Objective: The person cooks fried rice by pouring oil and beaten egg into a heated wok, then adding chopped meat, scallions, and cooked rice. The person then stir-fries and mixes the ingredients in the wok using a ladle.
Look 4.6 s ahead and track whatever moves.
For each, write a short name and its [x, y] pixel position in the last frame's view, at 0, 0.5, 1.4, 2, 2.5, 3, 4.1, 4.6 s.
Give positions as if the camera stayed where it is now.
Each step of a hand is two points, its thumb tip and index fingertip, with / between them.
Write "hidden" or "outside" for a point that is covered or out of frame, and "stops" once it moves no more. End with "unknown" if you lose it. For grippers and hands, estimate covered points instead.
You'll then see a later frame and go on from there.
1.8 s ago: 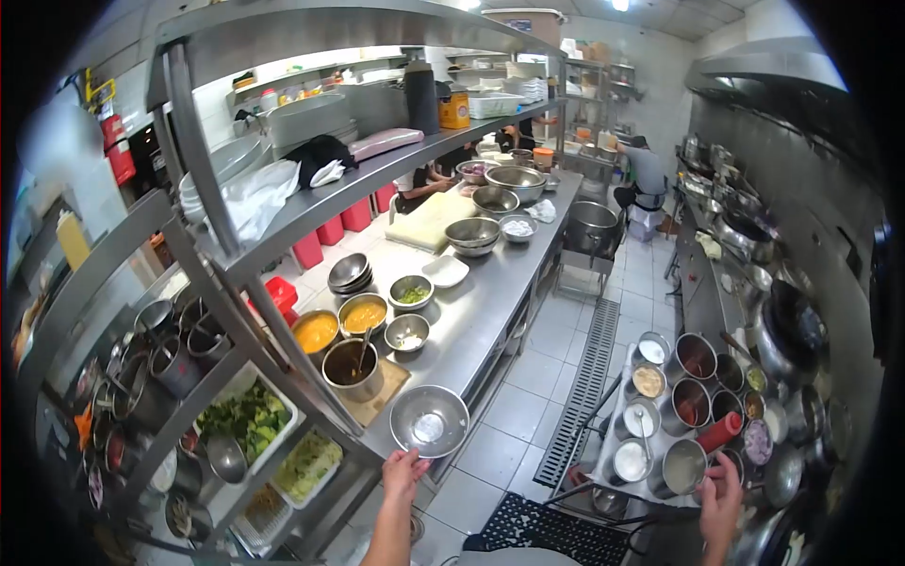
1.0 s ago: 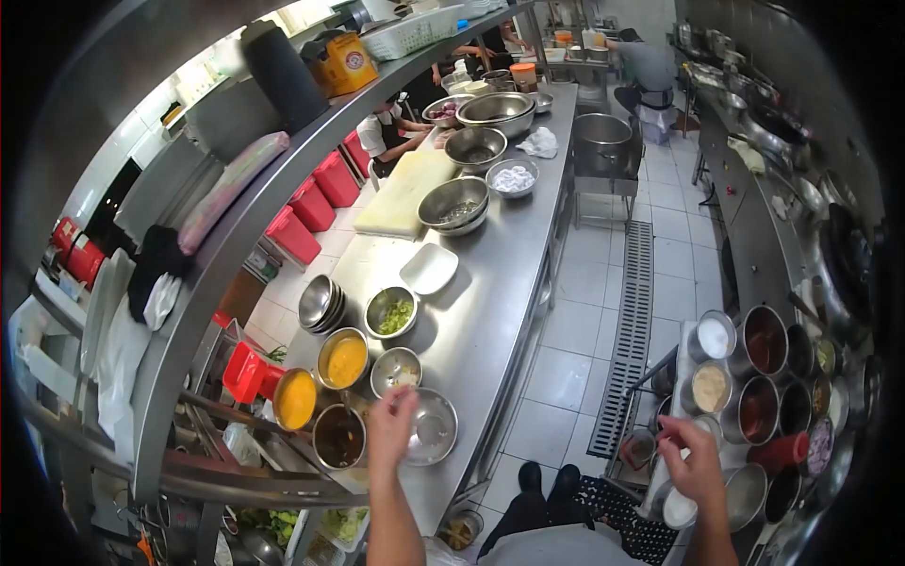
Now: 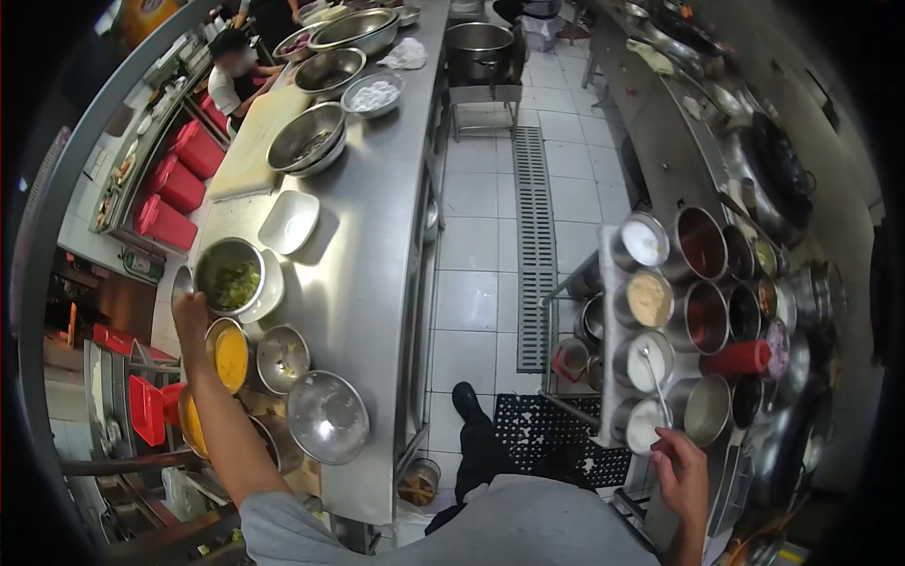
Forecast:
small steel scallion bowl: [229, 276] [697, 347] [813, 408] [836, 428] [827, 425] [557, 410] [330, 415] hidden
small steel bowl: [283, 358] [283, 358] [283, 358] [283, 358] [283, 358] [283, 358] [274, 346] [309, 419]
left hand: [200, 294]/[203, 301] [663, 371]/[657, 368] [817, 404]/[815, 407] [835, 429]/[836, 426] [822, 435]/[820, 436] [563, 478]/[555, 473] [293, 342]/[293, 340] [339, 438]/[333, 437]
right hand: [662, 456]/[662, 433] [756, 528]/[764, 515] unknown

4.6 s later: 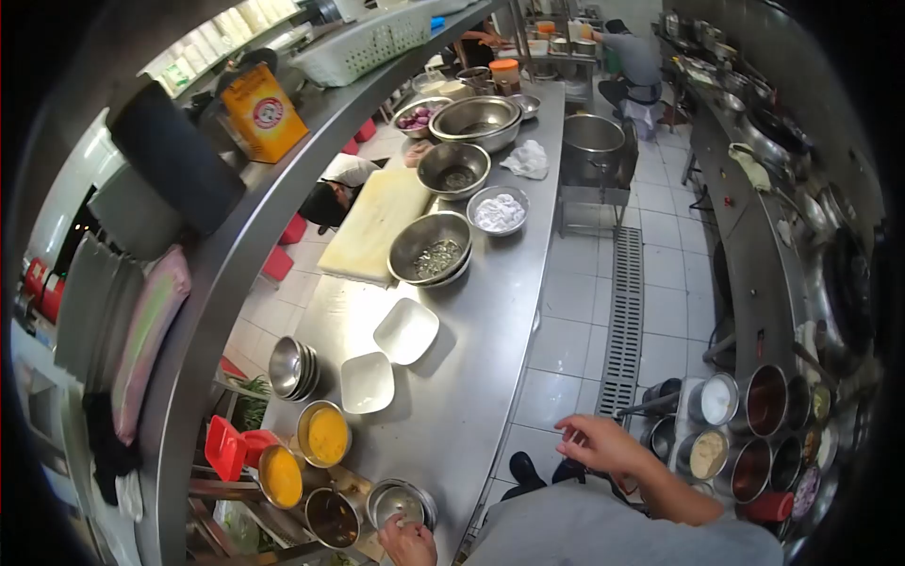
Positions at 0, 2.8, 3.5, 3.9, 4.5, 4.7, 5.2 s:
long-handled mesh strainer: hidden hidden [778, 95] [760, 79] [767, 85] [777, 86] [782, 98]

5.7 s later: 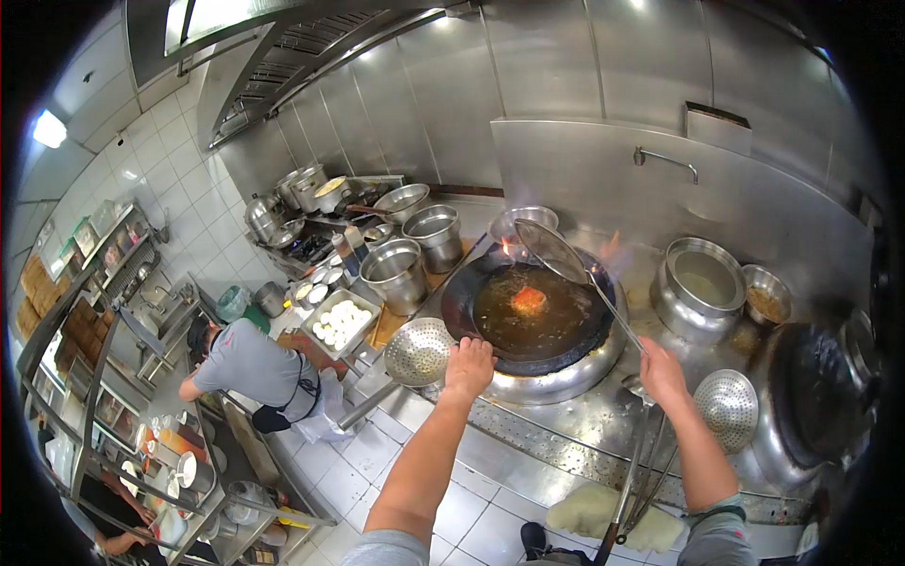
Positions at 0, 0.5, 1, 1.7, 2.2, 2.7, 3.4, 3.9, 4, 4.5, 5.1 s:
long-handled mesh strainer: [552, 252] [538, 279] [513, 323] hidden hidden hidden hidden hidden hidden hidden hidden
black wok of frying oil: [527, 307] [526, 310] [512, 336] hidden hidden hidden hidden hidden hidden hidden hidden
left hand: [495, 360]/[485, 353] [498, 364]/[490, 349] outside outside outside unknown
right hand: [646, 355]/[641, 341] [629, 376]/[623, 354] [576, 404]/[576, 369] outside unknown

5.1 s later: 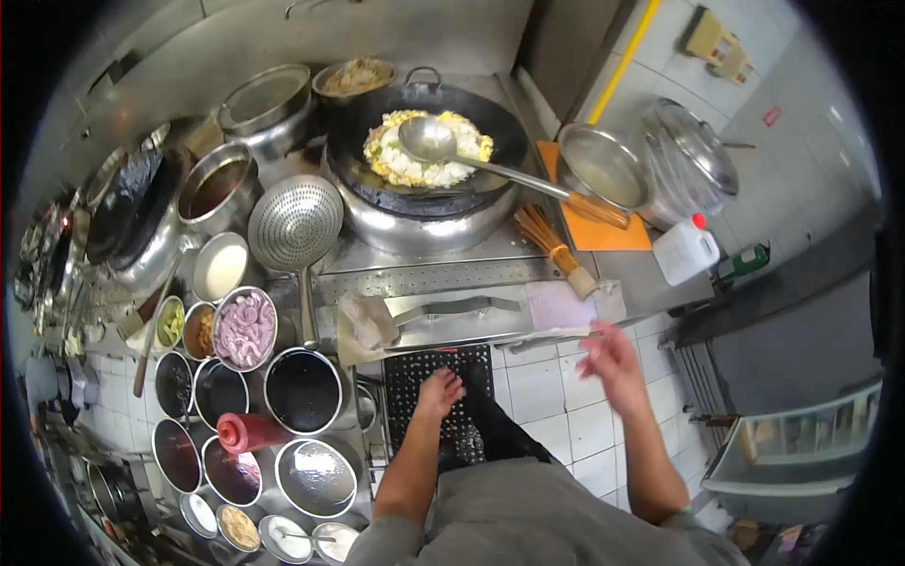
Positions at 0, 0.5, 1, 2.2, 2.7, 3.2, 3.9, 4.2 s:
ladle with wooden handle: [506, 173] [492, 163] [474, 92] [506, 50] [455, 74] [500, 68] [494, 71] [454, 77]
left hand: [444, 369]/[450, 369] [433, 351]/[438, 344] [455, 370]/[446, 365] [466, 193]/[450, 188] [474, 191]/[456, 183] [487, 238]/[468, 239] [459, 199]/[442, 190] [465, 235]/[437, 204]
right hand: [593, 350]/[593, 329] [520, 180]/[516, 156] [490, 39]/[494, 65] outside/[533, 21] [461, 11]/[473, 29] [517, 7]/[523, 26] [510, 7]/[518, 30] [456, 15]/[465, 33]

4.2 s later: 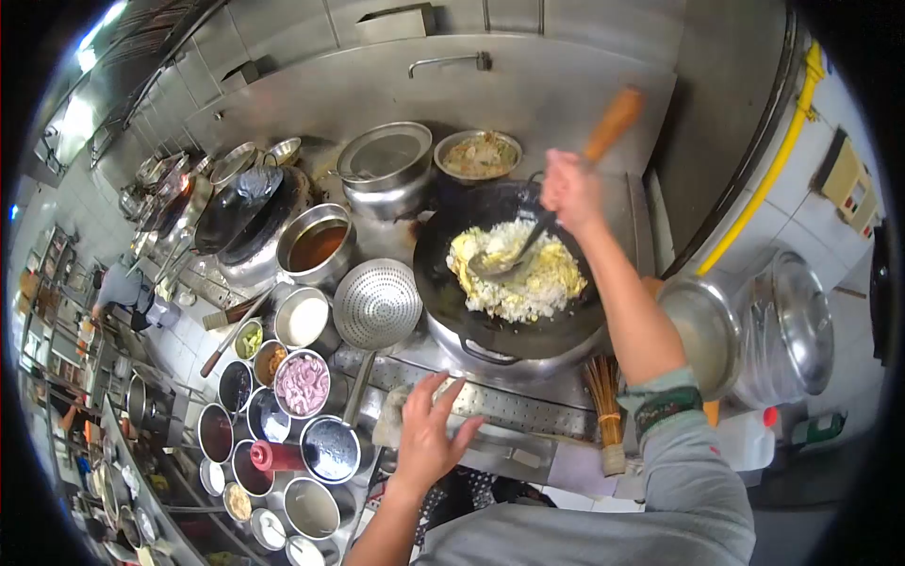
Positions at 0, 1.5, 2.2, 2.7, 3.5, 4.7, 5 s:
ladle with wooden handle: [544, 224] hidden [572, 266] [588, 232] [606, 224] [504, 237] [536, 250]
red squeeze bottle: [277, 456] [277, 456] [277, 456] [277, 456] [277, 456] [271, 459] [256, 460]
left hand: [478, 423]/[461, 389] outside [430, 469]/[417, 442] [503, 404]/[491, 400] [498, 367]/[489, 354] [287, 450]/[257, 453] [269, 454]/[240, 453]
right hand: [553, 149]/[561, 174] [558, 328]/[564, 329] [596, 165]/[602, 201] [621, 121]/[629, 147] [653, 133]/[662, 178] [536, 132]/[546, 150] [562, 153]/[571, 168]

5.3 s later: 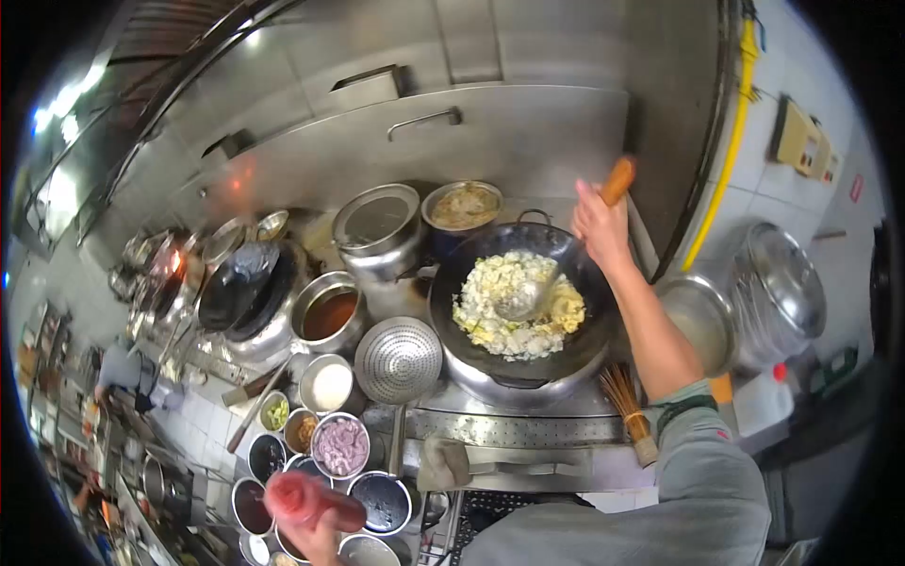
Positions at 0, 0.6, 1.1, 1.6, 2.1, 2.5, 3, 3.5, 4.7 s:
ladle with wooden handle: [566, 255] [639, 312] [628, 311] [561, 274] [552, 259] [582, 257] [564, 260] [596, 253] [594, 264]
black wok of fried rice: [523, 303] [523, 303] [523, 303] [523, 303] [523, 303] [523, 343] [526, 336] [520, 304] [524, 317]
red squeeze bottle: [314, 504] [437, 316] [435, 337] [294, 496] [324, 518] stops
left hand: [331, 513]/[278, 477] [480, 317]/[460, 295] [471, 331]/[446, 310] [307, 489]/[273, 476] [339, 499]/[299, 502] [544, 415]/[532, 414] [532, 421]/[521, 416] [528, 396]/[518, 392] [567, 417]/[551, 408]
right hand: [580, 190]/[592, 209] [672, 269]/[674, 302] [667, 270]/[670, 300] [598, 186]/[607, 215] [560, 181]/[575, 194] [570, 142]/[585, 155] [557, 162]/[569, 181] [634, 143]/[650, 181] [609, 154]/[601, 161]

